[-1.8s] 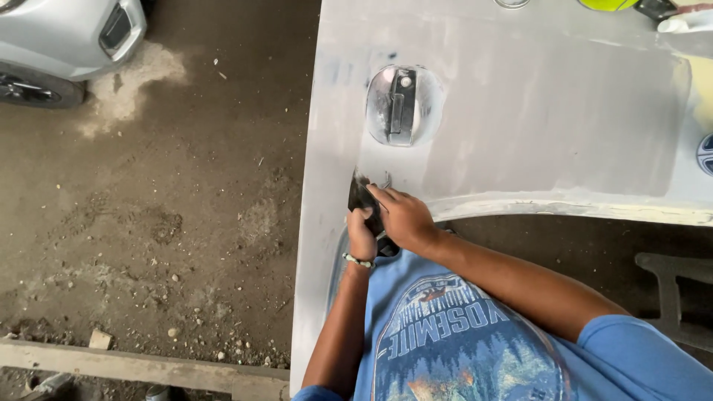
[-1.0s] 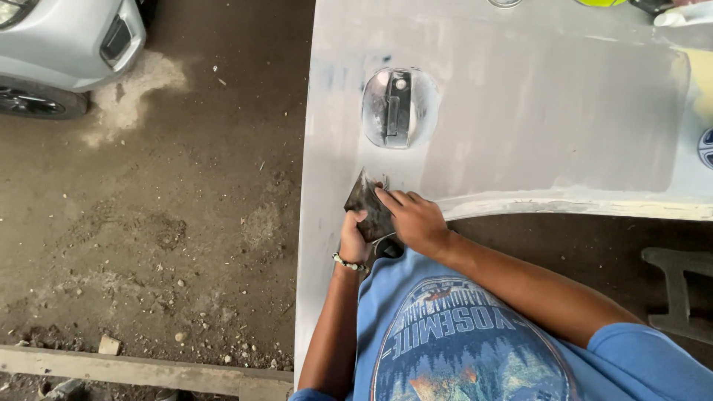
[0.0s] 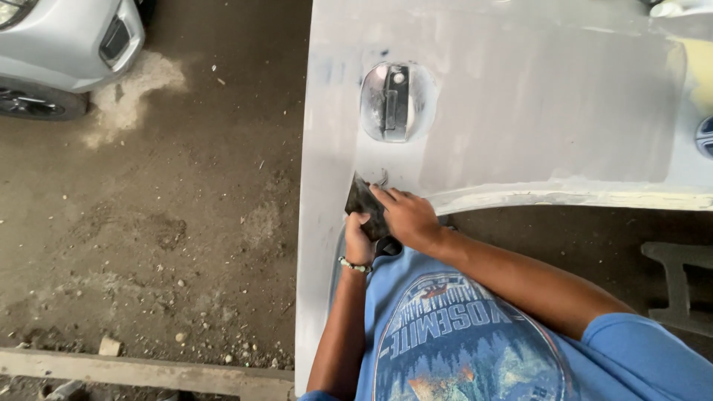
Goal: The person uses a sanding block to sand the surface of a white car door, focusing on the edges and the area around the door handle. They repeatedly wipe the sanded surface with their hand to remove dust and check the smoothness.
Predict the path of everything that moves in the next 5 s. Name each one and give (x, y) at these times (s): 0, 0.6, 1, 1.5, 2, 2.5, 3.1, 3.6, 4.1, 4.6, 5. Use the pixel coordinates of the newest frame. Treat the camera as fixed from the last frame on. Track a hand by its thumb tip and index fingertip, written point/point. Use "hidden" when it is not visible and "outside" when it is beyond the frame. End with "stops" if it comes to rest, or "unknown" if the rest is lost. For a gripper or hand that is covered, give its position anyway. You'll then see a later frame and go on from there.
metal putty scraper: (359, 197) (363, 211) (376, 210) (360, 211) (351, 221) (350, 229) (359, 223) (381, 208) (390, 181) (370, 162) (417, 155)
metal putty scraper: (375, 224) (373, 235) (371, 244) (365, 257) (365, 250) (385, 214) (390, 214) (412, 158) (430, 194) (433, 139) (428, 134)
left hand: (364, 214)/(375, 201) (356, 197)/(362, 201) (372, 204)/(383, 197) (369, 206)/(387, 200) (374, 218)/(392, 212) (365, 210)/(381, 216) (375, 207)/(391, 212) (381, 197)/(397, 210) (388, 171)/(400, 183) (366, 169)/(364, 174) (417, 164)/(413, 167)
right hand: (390, 210)/(375, 183) (397, 213)/(383, 198) (402, 249)/(366, 251) (390, 259)/(355, 263) (391, 241)/(354, 247) (398, 225)/(366, 220) (401, 227)/(377, 211) (413, 148)/(418, 139) (419, 181)/(423, 174) (446, 131)/(442, 132) (429, 155)/(416, 147)

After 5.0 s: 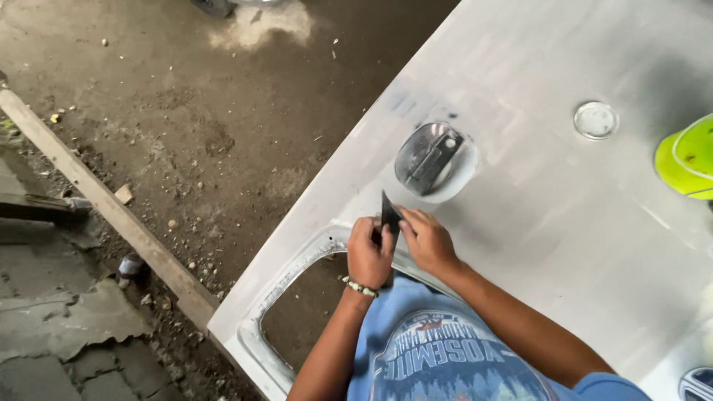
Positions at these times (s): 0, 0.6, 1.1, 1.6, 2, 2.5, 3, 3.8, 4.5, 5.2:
metal putty scraper: (389, 215) (363, 229) (343, 202) (379, 219) (340, 215) (342, 225) (334, 196) (360, 203) (356, 216) (364, 215)
metal putty scraper: (421, 205) (412, 195) (405, 206) (383, 187) (447, 196) (370, 230) (339, 232) (357, 235) (397, 215) (409, 225)
left hand: (383, 222)/(378, 222) (335, 220)/(340, 223) (323, 210)/(327, 211) (365, 232)/(367, 229) (332, 221)/(297, 195) (357, 242)/(339, 204) (323, 200)/(349, 184) (356, 225)/(373, 211) (344, 215)/(345, 210) (346, 212)/(352, 210)
right hand: (409, 222)/(405, 208) (436, 197)/(425, 189) (426, 210)/(417, 203) (397, 223)/(392, 214) (446, 216)/(453, 212) (372, 238)/(368, 220) (357, 256)/(339, 224) (372, 244)/(359, 212) (400, 217)/(396, 212) (419, 217)/(416, 216)

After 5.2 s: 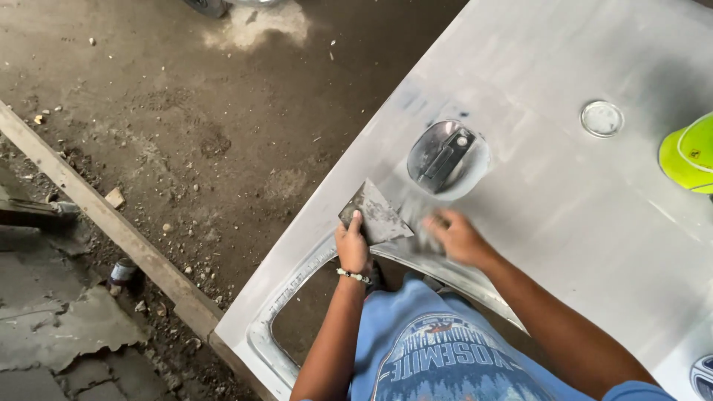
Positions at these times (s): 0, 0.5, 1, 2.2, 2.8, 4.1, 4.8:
metal putty scraper: (374, 215) (416, 226) (414, 228) (430, 244) (441, 240) (373, 225) (323, 233)
metal putty scraper: (421, 224) (437, 231) (433, 217) (432, 245) (443, 241) (375, 226) (325, 234)
left hand: (357, 212)/(362, 210) (431, 248)/(420, 216) (445, 250)/(426, 216) (376, 216)/(373, 187) (379, 185)/(365, 155) (310, 202)/(284, 188) (246, 287)/(223, 297)
right hand: (432, 217)/(428, 216) (439, 223)/(439, 206) (441, 225)/(440, 233) (450, 223)/(444, 223) (451, 223)/(436, 222) (380, 206)/(372, 209) (323, 216)/(320, 221)

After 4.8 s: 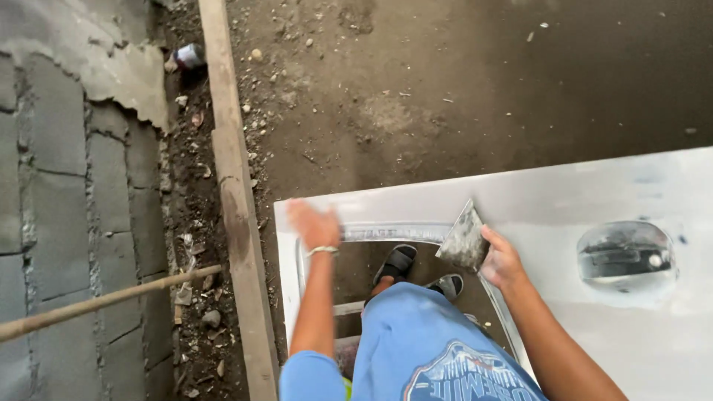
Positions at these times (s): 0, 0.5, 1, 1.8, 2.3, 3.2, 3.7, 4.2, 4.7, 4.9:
metal putty scraper: (463, 238) (449, 243) (434, 246) (380, 233) (340, 283) (324, 289) (327, 289) (321, 285) (314, 285) (314, 282)
metal putty scraper: (466, 241) (451, 245) (437, 248) (388, 225) (369, 218) (335, 250) (323, 240) (343, 248) (363, 228) (373, 233)
left hand: (332, 211)/(301, 201) (388, 206)/(361, 180) (383, 205)/(351, 189) (353, 241)/(341, 233) (333, 299)/(326, 294) (321, 316)/(317, 303) (324, 319)/(321, 305) (320, 314)/(315, 300) (308, 314)/(305, 300) (308, 309)/(306, 296)
right hand: (482, 228)/(466, 223) (464, 226)/(449, 223) (447, 229)/(433, 226) (396, 215)/(394, 219) (372, 200)/(376, 201) (333, 228)/(320, 224) (323, 224)/(312, 221) (329, 224)/(319, 223) (353, 211)/(341, 216) (365, 210)/(352, 216)

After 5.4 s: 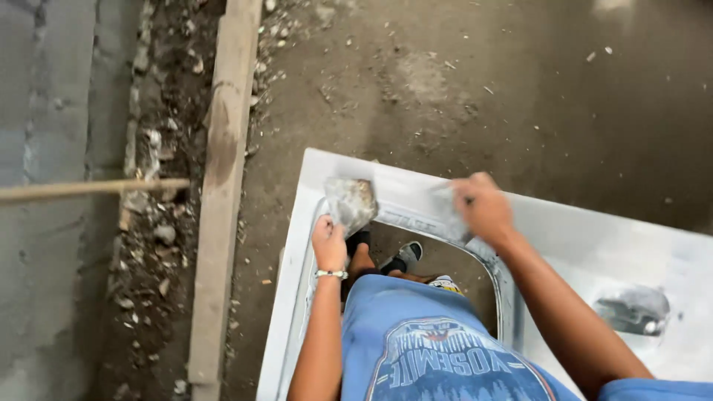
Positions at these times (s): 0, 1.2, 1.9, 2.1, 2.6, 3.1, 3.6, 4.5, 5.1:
metal putty scraper: (351, 203) (404, 197) (457, 200) (435, 198) (390, 197) (387, 206) (438, 210) (496, 254) (524, 246)
metal putty scraper: (451, 211) (564, 260) (506, 257) (538, 257) (538, 246) (467, 216) (497, 254) (553, 286) (594, 246)
left hand: (342, 226)/(341, 226) (381, 202)/(383, 203) (452, 185)/(446, 199) (439, 184)/(437, 200) (392, 178)/(396, 195) (398, 179)/(401, 197) (444, 189)/(444, 205) (514, 232)/(498, 246) (532, 224)/(536, 228)
right hand: (467, 190)/(462, 181) (564, 239)/(581, 238) (533, 248)/(544, 249) (530, 242)/(550, 243) (545, 234)/(566, 233) (483, 213)/(500, 210) (516, 249)/(535, 251) (565, 274)/(577, 274) (606, 242)/(615, 245)

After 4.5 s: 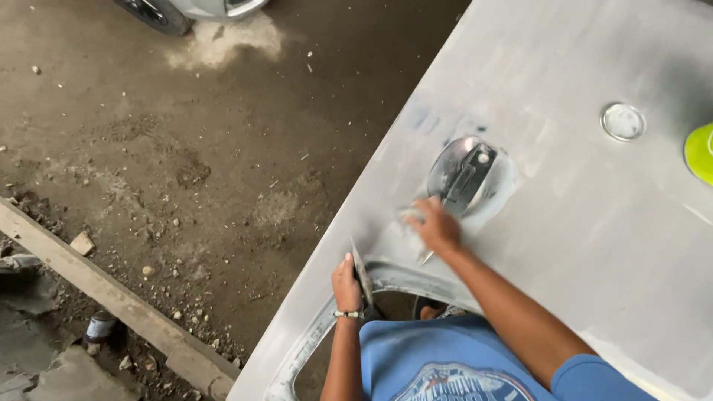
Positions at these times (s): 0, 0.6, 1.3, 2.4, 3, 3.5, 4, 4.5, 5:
metal putty scraper: (362, 275) (368, 245) (364, 239) (391, 163) (408, 185) (394, 186) (389, 184) (374, 192) (390, 209)
metal putty scraper: (416, 231) (391, 184) (415, 146) (469, 84) (471, 148) (478, 137) (467, 147) (477, 155) (462, 219)
left hand: (347, 254)/(358, 268) (351, 230)/(359, 227) (354, 224)/(360, 221) (381, 148)/(395, 151) (394, 166)/(405, 173) (387, 175)/(400, 182) (383, 174)/(395, 183) (370, 184)/(383, 194) (389, 197)/(400, 210)
right hand: (406, 218)/(414, 204) (389, 174)/(397, 163) (402, 139)/(409, 133) (450, 80)/(463, 69) (464, 138)/(474, 130) (478, 123)/(489, 120) (445, 154)/(451, 143) (463, 148)/(475, 144) (453, 210)/(462, 205)

